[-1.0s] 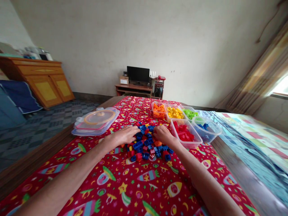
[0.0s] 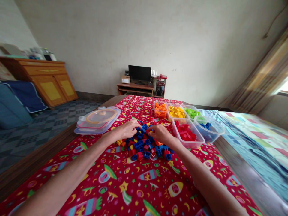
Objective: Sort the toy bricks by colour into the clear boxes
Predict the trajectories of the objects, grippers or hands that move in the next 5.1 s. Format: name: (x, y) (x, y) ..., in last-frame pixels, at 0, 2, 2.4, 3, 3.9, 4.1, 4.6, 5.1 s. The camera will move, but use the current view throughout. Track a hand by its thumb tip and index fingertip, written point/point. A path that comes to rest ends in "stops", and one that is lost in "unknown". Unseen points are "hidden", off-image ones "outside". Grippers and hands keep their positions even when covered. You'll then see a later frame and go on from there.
handful of red bricks: hidden (152, 129) (151, 137) (171, 111) hidden hidden hidden hidden
left hand: (135, 129)/(141, 130) (142, 115)/(145, 114) (149, 126)/(154, 117) (148, 122)/(152, 117) (146, 137)/(150, 137) (142, 135)/(144, 137) (142, 133)/(145, 135) (146, 139)/(144, 139)
right hand: (149, 134)/(147, 131) (151, 116)/(148, 124) (145, 121)/(143, 128) (166, 112)/(166, 113) (159, 123)/(158, 126) (148, 138)/(145, 140) (152, 131)/(149, 131) (157, 133)/(154, 132)

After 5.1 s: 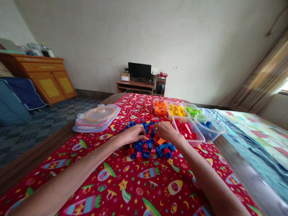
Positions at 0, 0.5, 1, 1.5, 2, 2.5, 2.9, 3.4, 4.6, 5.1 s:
handful of red bricks: hidden hidden (145, 138) (146, 139) (147, 141) (148, 142) (136, 124) (135, 126) (148, 127) (169, 120)
left hand: (146, 137)/(144, 137) (136, 136)/(138, 139) (145, 143)/(146, 140) (143, 137)/(143, 139) (147, 149)/(145, 144) (145, 144)/(147, 144) (141, 121)/(140, 122) (142, 121)/(142, 123) (148, 124)/(150, 120) (148, 126)/(149, 114)
right hand: (157, 132)/(154, 130) (156, 133)/(154, 136) (155, 144)/(153, 143) (154, 137)/(154, 138) (157, 123)/(155, 120) (155, 126)/(154, 128) (156, 126)/(155, 127) (153, 120)/(153, 126) unknown

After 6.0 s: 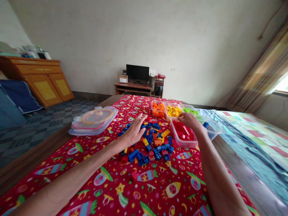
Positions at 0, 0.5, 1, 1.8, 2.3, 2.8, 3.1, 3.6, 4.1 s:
left hand: (144, 128)/(147, 117) (131, 123)/(135, 120) (138, 123)/(140, 121) (139, 120)/(143, 117) (140, 115)/(139, 117) (152, 117)/(156, 112) (153, 118)/(155, 106) (152, 117)/(154, 109) (144, 113)/(148, 109)
right hand: (179, 117)/(178, 119) (180, 114)/(178, 116) (162, 119)/(162, 124) (151, 119)/(148, 117) (148, 117)/(144, 115) (149, 113)/(145, 116) (151, 110)/(151, 113) (185, 117)/(183, 118) (179, 109)/(175, 111)

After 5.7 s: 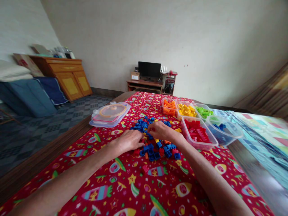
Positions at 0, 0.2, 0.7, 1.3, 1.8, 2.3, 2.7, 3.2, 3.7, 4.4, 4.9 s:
pile of mixed toy bricks: (155, 141) (155, 141) (155, 141) (155, 141) (155, 141) (155, 141) (155, 141) (157, 133) stops
handful of red bricks: hidden hidden hidden (151, 127) (147, 127) (154, 121) (193, 116) hidden hidden hidden hidden
right hand: (153, 132)/(149, 135) (150, 134)/(149, 137) (152, 141)/(148, 141) (149, 122)/(148, 125) (145, 119)/(142, 124) (147, 118)/(149, 118) (191, 117)/(190, 118) (178, 112)/(177, 112) (169, 120)/(168, 120) (151, 135)/(150, 136) (151, 130)/(151, 129)

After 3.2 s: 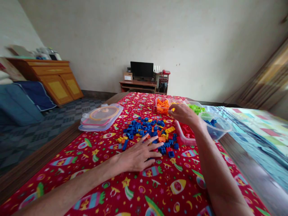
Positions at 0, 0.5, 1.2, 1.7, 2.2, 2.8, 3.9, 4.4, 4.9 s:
left hand: (154, 162)/(162, 157) (139, 134)/(142, 130) (136, 144)/(139, 145) unknown
right hand: (170, 111)/(169, 111) (161, 119)/(160, 119) (145, 136)/(144, 136) (144, 130)/(144, 130) (164, 138)/(162, 141) (166, 154)/(168, 152) (166, 138)/(168, 138) (170, 127)/(172, 128) (172, 135)/(168, 137)

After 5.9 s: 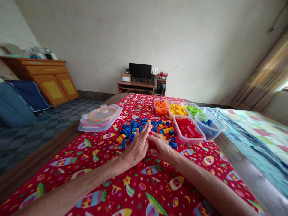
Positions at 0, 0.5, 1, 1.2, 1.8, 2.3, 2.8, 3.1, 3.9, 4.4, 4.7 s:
handful of red bricks: (152, 143) (185, 114) (185, 125) hidden hidden hidden hidden hidden hidden hidden hidden
red toy brick: hidden hidden hidden hidden hidden (128, 144) (128, 144) (128, 144) (132, 140) (164, 118) hidden
left hand: (146, 140)/(151, 124) (149, 142)/(155, 131) (151, 146)/(161, 142) (154, 154)/(164, 151) (144, 142)/(152, 138) (134, 127)/(137, 127) (130, 123)/(132, 120) (129, 123)/(134, 119) (128, 124)/(134, 120) (130, 122)/(134, 120) (130, 122)/(133, 120)

